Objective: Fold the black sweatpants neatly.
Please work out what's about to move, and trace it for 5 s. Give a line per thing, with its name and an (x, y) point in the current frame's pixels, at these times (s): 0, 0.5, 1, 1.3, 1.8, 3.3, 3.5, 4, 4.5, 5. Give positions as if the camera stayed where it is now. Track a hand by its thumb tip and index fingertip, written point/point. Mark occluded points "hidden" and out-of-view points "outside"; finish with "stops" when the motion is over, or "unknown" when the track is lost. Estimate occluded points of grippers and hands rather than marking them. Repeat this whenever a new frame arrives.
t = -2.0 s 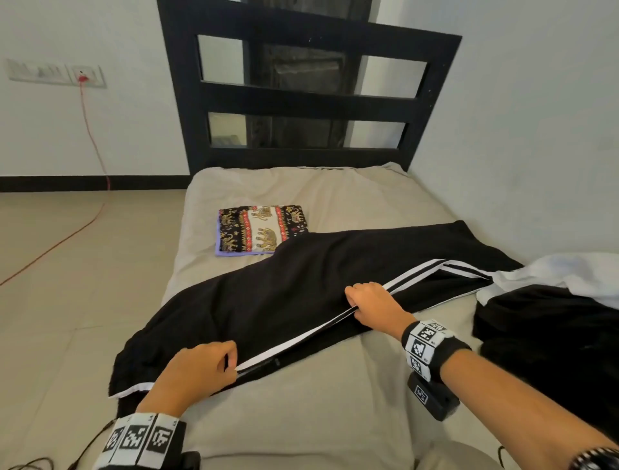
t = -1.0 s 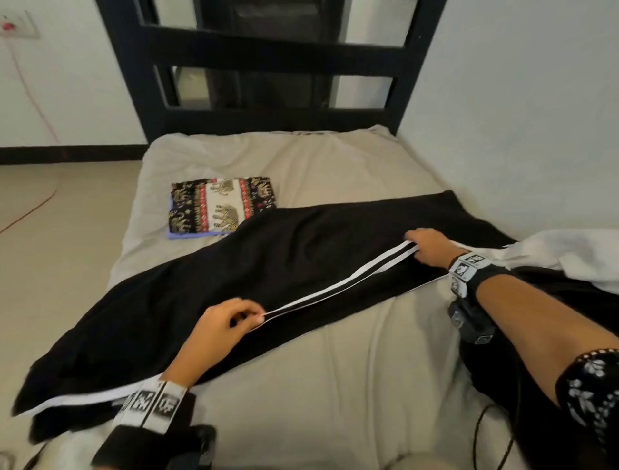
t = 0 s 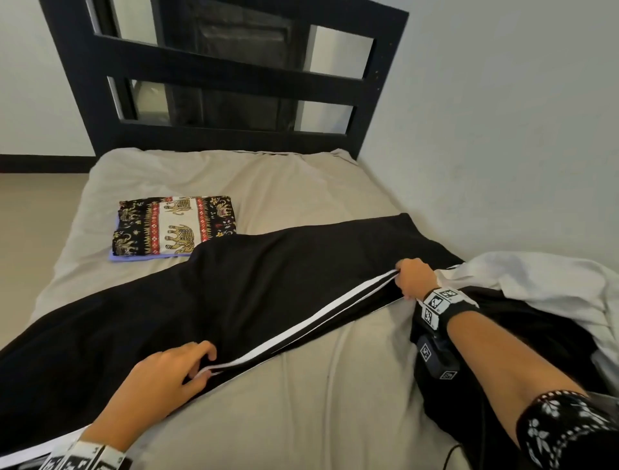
black sweatpants with white stripes: (218, 305) (220, 305) (225, 302) (224, 298) (226, 296) (232, 308) (226, 313) (219, 313) (211, 318) (188, 326)
left hand: (217, 372)/(222, 357) (222, 381)/(210, 377) (212, 363)/(210, 354) (208, 339)/(224, 345) (215, 349)/(213, 368) outside outside outside outside outside
right hand: (401, 275)/(399, 274) (414, 274)/(415, 276) (400, 240)/(408, 245) (425, 264)/(443, 268) (443, 256)/(451, 247) (291, 342)/(264, 289) (264, 326)/(255, 307) (90, 442)/(105, 358) (87, 385)/(94, 364) outside

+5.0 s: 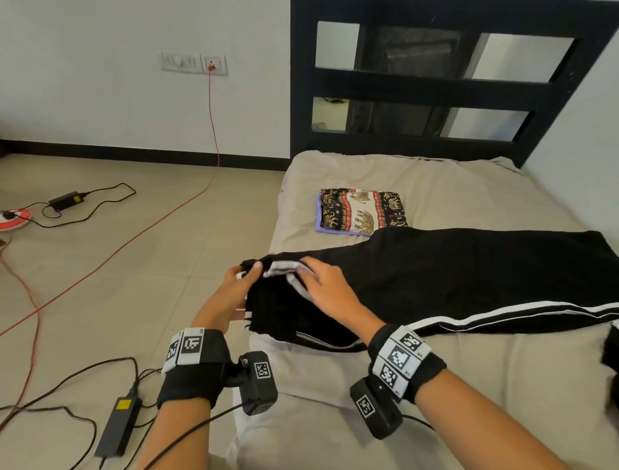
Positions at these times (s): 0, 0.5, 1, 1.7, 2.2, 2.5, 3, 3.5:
left hand: (262, 263)/(250, 266) (255, 253)/(273, 275) (252, 265)/(253, 271) (250, 274)/(256, 273) (257, 291)/(231, 283) (324, 298)/(312, 265) (322, 342)/(303, 285) (334, 303)/(311, 269)
right hand: (298, 266)/(292, 269) (293, 284)/(284, 273) (336, 304)/(316, 277) (380, 297)/(371, 280) (402, 328)/(379, 295) (436, 319)/(416, 285) (471, 323)/(463, 289) (474, 291)/(461, 275)

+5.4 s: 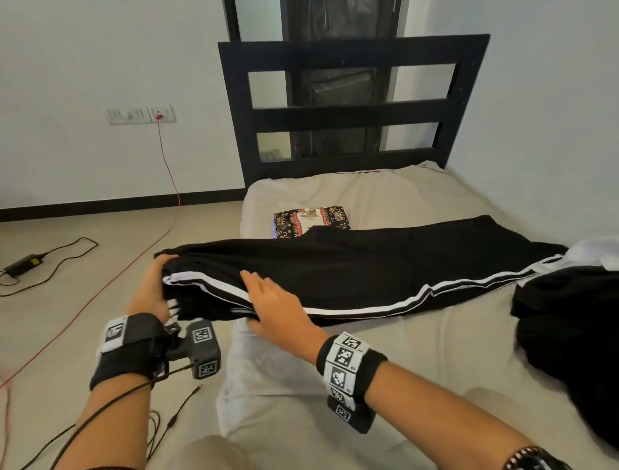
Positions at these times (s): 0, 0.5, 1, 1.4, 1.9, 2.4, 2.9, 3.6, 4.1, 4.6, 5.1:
black sweatpants with white stripes: (339, 271) (309, 307) (376, 261) (402, 276) (403, 277) (404, 272) (400, 278) (381, 304) (368, 325) stops
left hand: (180, 259)/(196, 259) (161, 226)/(177, 229) (353, 232)/(349, 223) (383, 340)/(372, 304) (381, 339)/(369, 321) (366, 325)/(360, 322) (334, 301)/(320, 307) (301, 323)/(290, 325) (294, 292)/(285, 278) (280, 277)/(278, 279) (338, 297)/(324, 284)
right hand: (248, 318)/(245, 272) (192, 303)/(205, 254) (429, 197)/(434, 186) (460, 255)/(468, 259) (471, 272)/(489, 250) (420, 312)/(415, 297) (434, 325)/(417, 296) (409, 337)/(396, 340) (429, 249)/(426, 251) (424, 258)/(431, 254) (438, 273)/(464, 274)

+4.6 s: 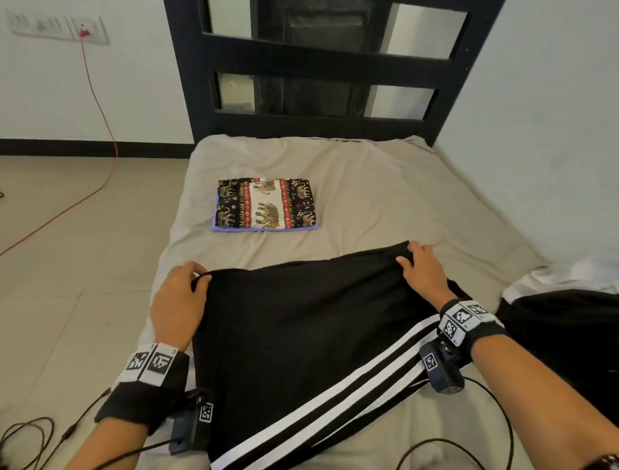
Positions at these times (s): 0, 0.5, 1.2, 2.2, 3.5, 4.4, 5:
black sweatpants with white stripes: (314, 339) (318, 339) (318, 340) (326, 343) (313, 340) (323, 336) (326, 341)
left hand: (206, 273)/(204, 274) (281, 309)/(266, 286) (331, 394)/(312, 317) (251, 297)/(238, 274) (228, 275)/(224, 281) (312, 466)/(294, 422) (238, 310)/(211, 316)
right hand: (400, 256)/(408, 251) (414, 279)/(446, 284) (392, 354)/(376, 278) (299, 308)/(303, 276) (396, 254)/(407, 263) (445, 332)/(455, 332) (428, 319)/(441, 281)

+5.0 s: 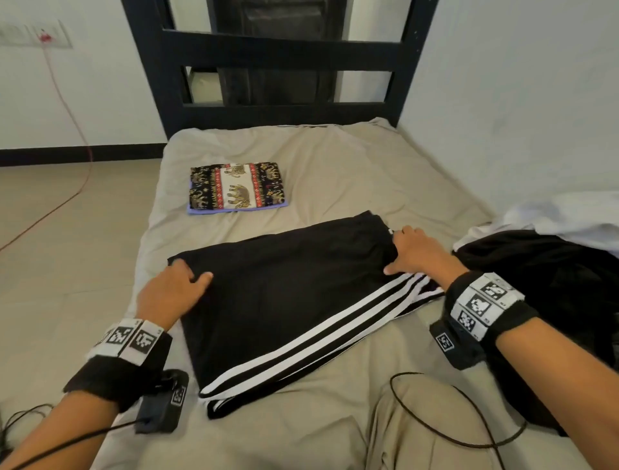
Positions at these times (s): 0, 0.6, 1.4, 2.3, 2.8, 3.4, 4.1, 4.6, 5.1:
black sweatpants with white stripes: (295, 296) (293, 296) (285, 307) (285, 308) (285, 310) (288, 307) (295, 300) (289, 300) (289, 302)
left hand: (212, 273)/(189, 281) (214, 333)/(206, 350) (199, 404)/(194, 408) (210, 404)/(189, 416) (203, 393)/(192, 408) (221, 326)/(197, 344) (211, 280)/(206, 289) (196, 286)/(186, 295) (187, 277)/(179, 287)
right hand: (383, 269)/(394, 237) (217, 418)/(217, 383) (214, 366)/(217, 367) (227, 392)/(223, 389) (212, 388)/(216, 379) (245, 358)/(251, 343) (397, 244)/(413, 246) (397, 244)/(406, 253) (396, 231)/(403, 239)

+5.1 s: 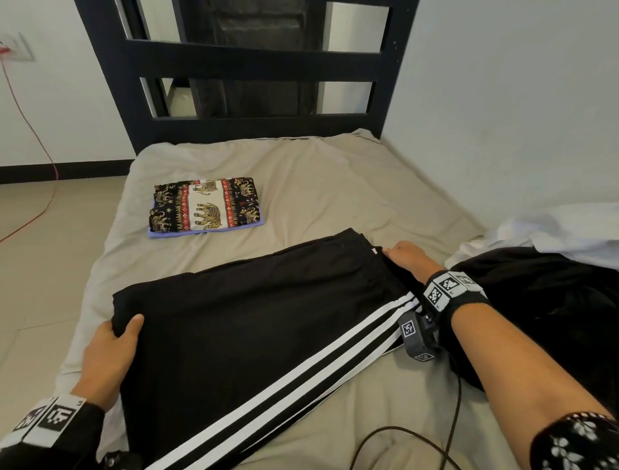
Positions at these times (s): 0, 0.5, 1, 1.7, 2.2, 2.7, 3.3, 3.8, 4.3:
black sweatpants with white stripes: (263, 337) (265, 333) (262, 333) (252, 325) (235, 353) (294, 317) (268, 325) (232, 361) (222, 358)
left hand: (140, 314)/(132, 325) (140, 305)/(133, 325) (148, 295)/(145, 309) (96, 311)/(101, 318) (65, 217)/(72, 249) (261, 228)/(255, 220) (220, 291)/(200, 303) (137, 334)/(122, 344) (223, 396)/(211, 297)
right hand: (383, 248)/(391, 257) (366, 241)/(363, 246) (301, 241)/(308, 235) (169, 414)/(181, 373) (228, 326)/(238, 296) (357, 294)/(352, 292) (324, 312)/(334, 290) (283, 283)/(303, 272) (228, 403)/(215, 293)

